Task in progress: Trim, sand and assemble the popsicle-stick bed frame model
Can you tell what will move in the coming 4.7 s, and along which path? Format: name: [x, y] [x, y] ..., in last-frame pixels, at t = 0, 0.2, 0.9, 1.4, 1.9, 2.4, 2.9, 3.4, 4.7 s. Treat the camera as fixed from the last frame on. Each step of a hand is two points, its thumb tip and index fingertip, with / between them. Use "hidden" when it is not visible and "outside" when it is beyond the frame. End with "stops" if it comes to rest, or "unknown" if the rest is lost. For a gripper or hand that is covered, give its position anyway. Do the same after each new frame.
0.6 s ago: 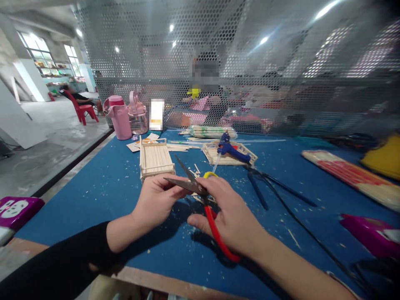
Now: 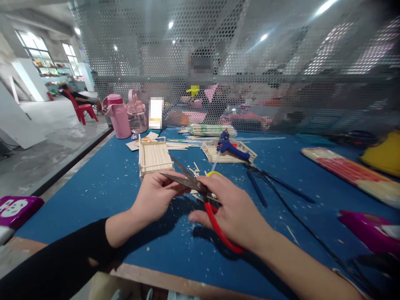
red and yellow scissors: [205, 195] [205, 196] [205, 195] [205, 196] [205, 197] [205, 198] [208, 198] [215, 188] [220, 184]
left hand: [189, 184]/[189, 181] [192, 187]/[187, 183] [181, 186]/[187, 182] [190, 183]/[191, 182] [192, 181]/[192, 182] [191, 183]/[191, 185] [190, 184]/[190, 184] [195, 194]/[201, 196] [202, 201]/[204, 191]
right hand: [186, 217]/[193, 184] [187, 219]/[193, 183] [188, 220]/[191, 182] [189, 217]/[189, 187] [186, 219]/[188, 186] [192, 228]/[186, 187] [189, 212]/[191, 188] [196, 188]/[198, 179] [199, 188]/[200, 173]

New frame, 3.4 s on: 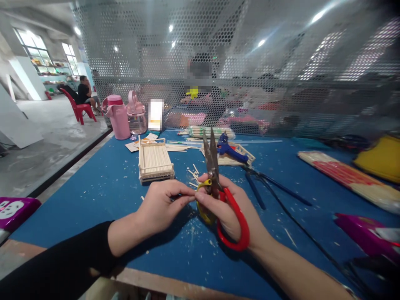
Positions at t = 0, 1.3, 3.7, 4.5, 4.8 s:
red and yellow scissors: [214, 191] [219, 186] hidden [267, 223] [267, 223]
sandpaper sheet: hidden hidden [154, 113] [213, 173] [214, 174]
short wooden stick piece: [195, 194] [198, 200] hidden [203, 177] [205, 178]
left hand: [194, 196]/[200, 198] [201, 204]/[204, 193] [202, 220]/[204, 222] [202, 178]/[202, 177] [203, 178]/[202, 182]
right hand: [196, 191]/[198, 182] [199, 190]/[199, 175] [164, 101]/[163, 110] [208, 182]/[191, 181] [209, 183]/[192, 184]

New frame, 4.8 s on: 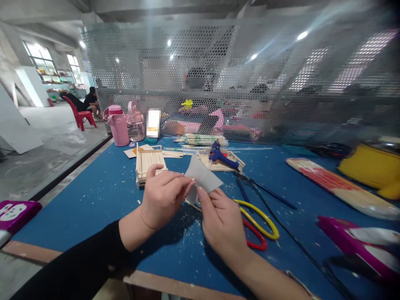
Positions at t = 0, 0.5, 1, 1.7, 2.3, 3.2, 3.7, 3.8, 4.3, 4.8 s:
sandpaper sheet: [201, 178] [204, 179] [201, 180] [203, 177] [201, 177] [182, 178] [185, 168] [186, 167] [185, 169] [186, 174]
short wooden stick piece: [193, 181] [190, 177] [187, 176] hidden hidden hidden hidden hidden [187, 182] hidden
left hand: [192, 181]/[191, 185] [193, 182]/[191, 187] [192, 181]/[189, 187] [193, 186]/[190, 192] [193, 185]/[190, 193] [192, 182]/[188, 185] [193, 179]/[190, 189] stops
right hand: [196, 186]/[182, 186] [201, 184]/[187, 195] [199, 183]/[189, 198] [200, 184]/[194, 207] [197, 184]/[195, 202] [181, 200]/[178, 170] [188, 189]/[184, 164] [189, 189]/[185, 164] [188, 191]/[184, 165] [187, 193]/[187, 165]

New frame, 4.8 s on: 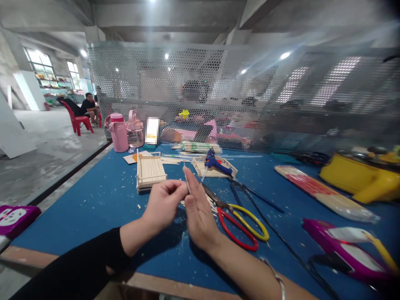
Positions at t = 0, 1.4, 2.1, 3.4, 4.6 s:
sandpaper sheet: [186, 178] [191, 181] [205, 188] [210, 184] [194, 191]
left hand: [195, 185]/[192, 192] [195, 189]/[197, 194] [188, 187]/[192, 191] [189, 190]/[194, 189] [191, 189]/[192, 193]
right hand: [187, 196]/[187, 170] [188, 196]/[191, 168] [190, 187]/[189, 182] [191, 185]/[192, 184] [201, 186]/[181, 177]

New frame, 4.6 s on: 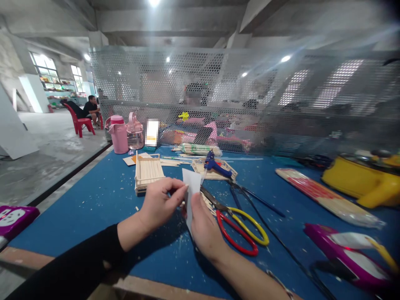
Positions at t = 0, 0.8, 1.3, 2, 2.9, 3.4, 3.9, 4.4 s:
sandpaper sheet: [191, 193] [195, 194] [197, 192] [193, 206] [181, 197] [187, 208] hidden hidden
short wooden stick piece: [188, 187] [193, 197] [193, 194] [187, 190] [164, 197] [159, 189] [158, 184] [157, 184]
wooden stick bed frame model: [149, 172] [149, 172] [149, 172] [149, 172] [150, 174] [156, 170] [162, 172] [163, 174]
left hand: [188, 192]/[189, 196] [191, 196]/[191, 202] [194, 194]/[192, 200] [186, 189]/[188, 190] [139, 194]/[141, 177] [158, 189]/[163, 185] stops
right hand: [198, 188]/[179, 179] [203, 187]/[175, 179] [202, 185]/[180, 177] [185, 189]/[183, 192] [165, 197]/[165, 201] [160, 186]/[158, 191] [161, 184]/[158, 184] [162, 185]/[162, 178]

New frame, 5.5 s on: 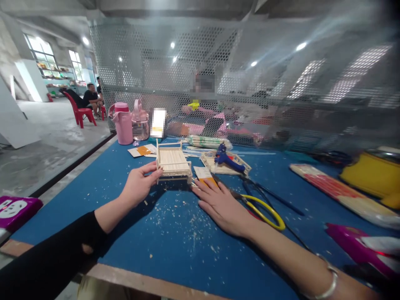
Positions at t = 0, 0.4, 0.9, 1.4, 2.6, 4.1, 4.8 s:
wooden stick bed frame model: [173, 163] [178, 164] [177, 166] [176, 165] [175, 166] [176, 170] [177, 177]
left hand: [163, 170]/[167, 166] [169, 176]/[175, 176] [170, 182]/[176, 182] [168, 185]/[168, 183] [165, 178]/[164, 183] [165, 179]/[165, 185] [163, 182]/[165, 183]
right hand: [199, 202]/[190, 189] [182, 174]/[181, 167] [172, 178]/[173, 184] [171, 179]/[173, 184] [174, 180]/[171, 173] [180, 165]/[181, 168] [163, 173]/[169, 177]

